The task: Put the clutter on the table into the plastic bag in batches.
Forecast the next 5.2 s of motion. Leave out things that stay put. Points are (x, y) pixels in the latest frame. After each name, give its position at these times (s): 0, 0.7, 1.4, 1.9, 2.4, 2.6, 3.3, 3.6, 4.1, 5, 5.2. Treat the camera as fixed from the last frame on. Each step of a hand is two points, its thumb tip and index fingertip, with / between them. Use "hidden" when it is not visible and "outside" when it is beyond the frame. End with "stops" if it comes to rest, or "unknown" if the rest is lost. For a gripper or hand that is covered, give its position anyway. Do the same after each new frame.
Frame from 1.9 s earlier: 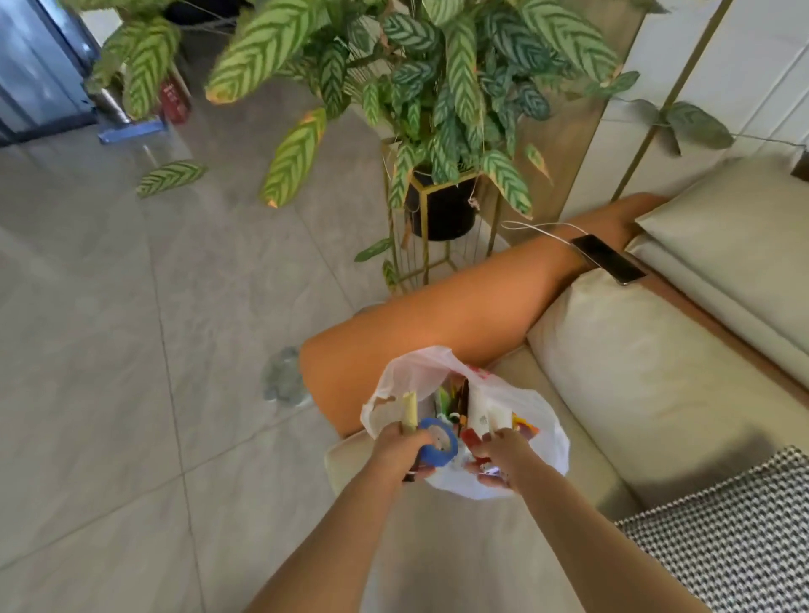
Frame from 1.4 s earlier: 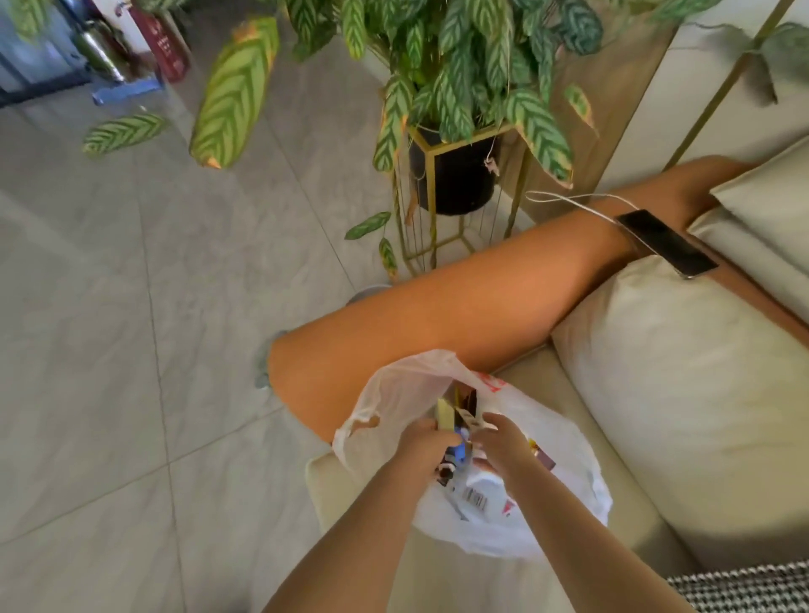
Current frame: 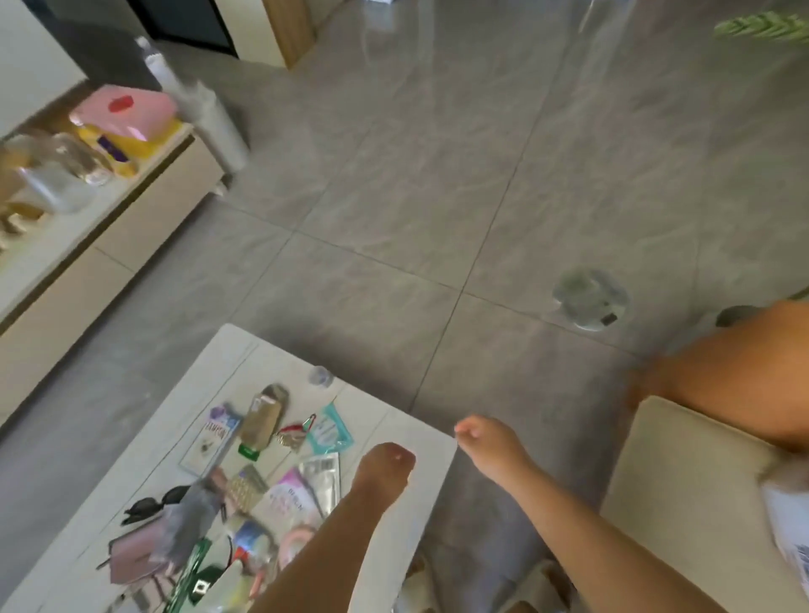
small clear cup: (321, 377) (321, 377) (317, 383) hidden hidden hidden hidden (368, 418) (368, 402) (763, 427) outside
red carabiner keyring: (298, 427) (298, 427) (298, 427) (294, 429) (320, 403) (341, 402) (357, 424) (358, 422) (344, 415) (758, 447) outside
metal hair claw clip: (289, 440) (289, 440) (282, 438) (290, 441) (297, 431) (298, 430) (329, 424) (325, 421) (307, 411) (670, 384) outside
teal Johnson's sachet: (329, 431) (329, 431) (329, 431) (329, 431) (329, 431) (329, 431) (335, 432) (331, 431) (311, 422) (691, 411) outside
left hand: (407, 455)/(414, 458) (295, 457)/(297, 456) (291, 430)/(276, 438) (294, 448)/(287, 445) (292, 439)/(293, 431) (301, 438)/(297, 435) (333, 430)/(310, 431) (331, 428)/(316, 427) (317, 415)/(313, 410) (708, 412)/(660, 380) outside
right hand: (461, 430)/(454, 435) (334, 409)/(334, 406) (314, 397)/(300, 382) (292, 432)/(287, 422) (313, 404)/(322, 400) (335, 405)/(341, 401) (352, 422)/(353, 407) (353, 423)/(358, 407) (340, 420)/(344, 396) (758, 433)/(792, 410) outside

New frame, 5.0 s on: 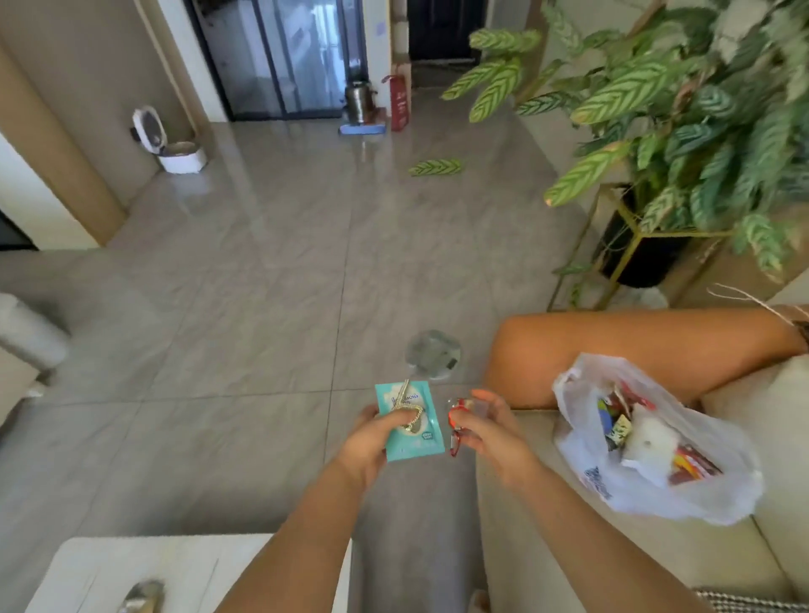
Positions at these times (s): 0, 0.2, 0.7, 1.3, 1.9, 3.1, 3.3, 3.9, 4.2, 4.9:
small clear cup: (477, 408) (573, 407) (604, 412) (631, 416) (631, 416) hidden hidden hidden hidden hidden
red carabiner keyring: (455, 425) (561, 407) (681, 442) (644, 375) hidden hidden hidden hidden hidden hidden
metal hair claw clip: (407, 408) (505, 385) (635, 404) hidden hidden hidden hidden hidden hidden hidden
teal Johnson's sachet: (410, 421) (516, 390) (651, 403) (640, 379) (631, 403) hidden hidden hidden hidden hidden
left hand: (418, 417)/(405, 407) (515, 391)/(502, 383) (650, 406)/(626, 394) (635, 395)/(629, 387) (514, 432)/(507, 427) outside outside outside outside outside
right hand: (449, 417)/(466, 395) (555, 400)/(567, 391) (669, 433)/(676, 437) (654, 422)/(659, 423) (543, 427)/(536, 425) outside outside outside outside outside

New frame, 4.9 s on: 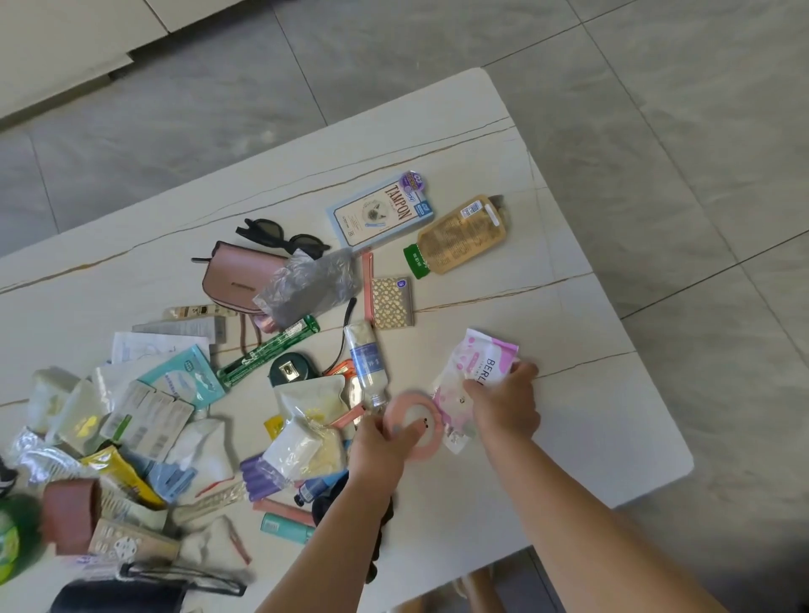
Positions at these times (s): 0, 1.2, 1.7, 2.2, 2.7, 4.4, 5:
round pink case: (415, 425) (411, 352) (466, 365) hidden hidden hidden outside
pink and white Berlin packet: (478, 373) (507, 382) (581, 404) outside hidden hidden outside
clear flat sachet with barcode: (455, 411) (483, 373) (527, 397) outside hidden hidden hidden
small white bottle with blue label: (367, 360) (363, 339) (434, 428) hidden hidden outside outside
left hand: (421, 421)/(397, 426) (414, 349)/(388, 351) (477, 353)/(448, 373) unknown
right hand: (470, 379)/(509, 372) (508, 374)/(514, 364) (585, 415)/(583, 380) unknown

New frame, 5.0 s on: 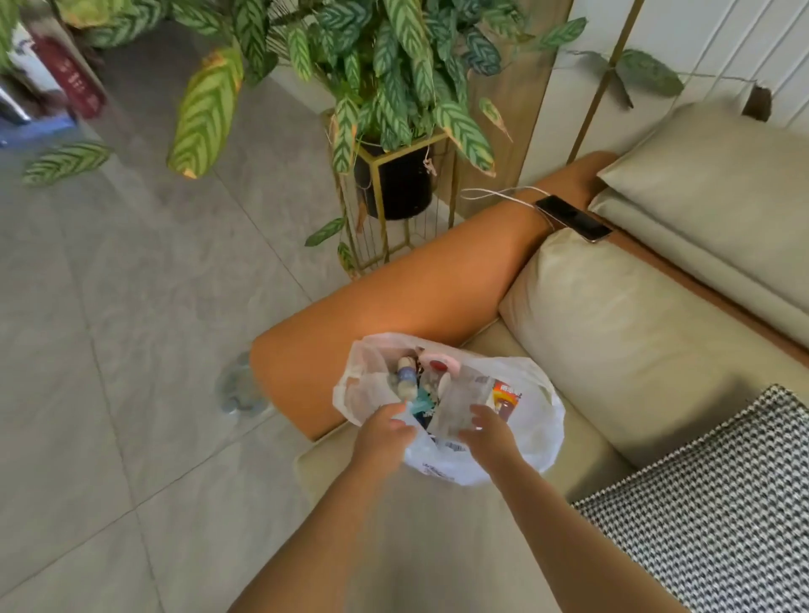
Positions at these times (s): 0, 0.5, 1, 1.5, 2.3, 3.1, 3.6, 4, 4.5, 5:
left hand: (409, 433)/(404, 408) (282, 562)/(286, 562) outside outside outside outside outside outside outside outside
right hand: (461, 432)/(469, 409) (297, 529)/(308, 532) outside outside outside outside outside outside outside outside

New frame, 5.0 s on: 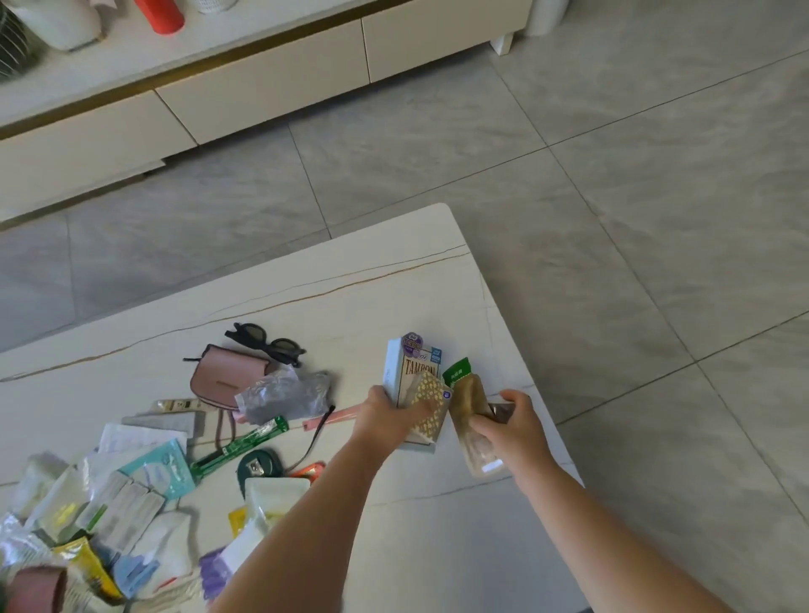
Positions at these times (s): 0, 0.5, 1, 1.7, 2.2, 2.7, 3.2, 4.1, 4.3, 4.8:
small gold patterned pack: (429, 401) (571, 525) hidden hidden hidden outside hidden hidden hidden hidden
light blue tampon box: (413, 386) (545, 480) hidden hidden hidden outside outside outside stops
tan package with green tab: (474, 421) (636, 540) hidden hidden hidden outside outside stops
small dark clear-wrapped box: (501, 412) (767, 601) hidden hidden hidden hidden hidden hidden hidden hidden
left hand: (429, 404)/(400, 395) (591, 552)/(552, 490) unknown
right hand: (468, 416)/(496, 390) (678, 607)/(715, 528) unknown

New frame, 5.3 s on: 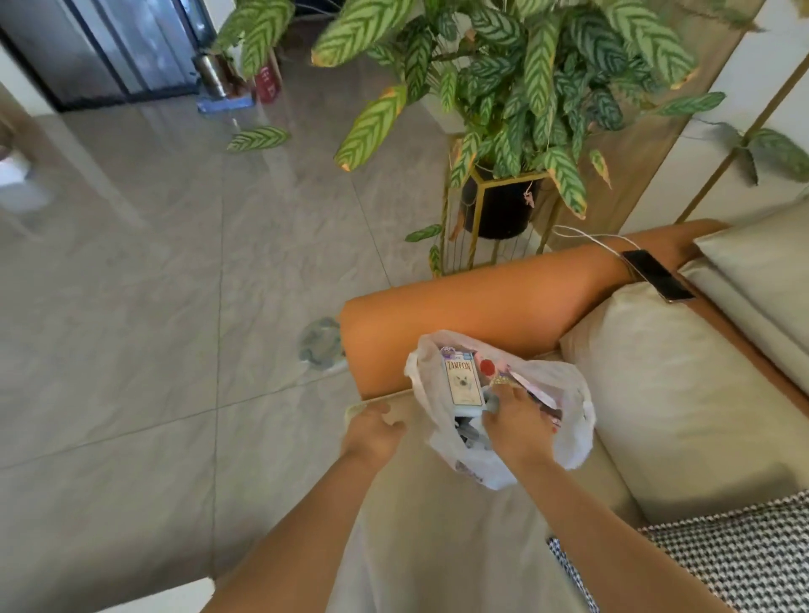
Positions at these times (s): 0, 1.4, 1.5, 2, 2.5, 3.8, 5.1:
left hand: (403, 423)/(390, 408) outside outside outside outside outside outside
right hand: (489, 406)/(493, 384) outside outside outside outside outside outside

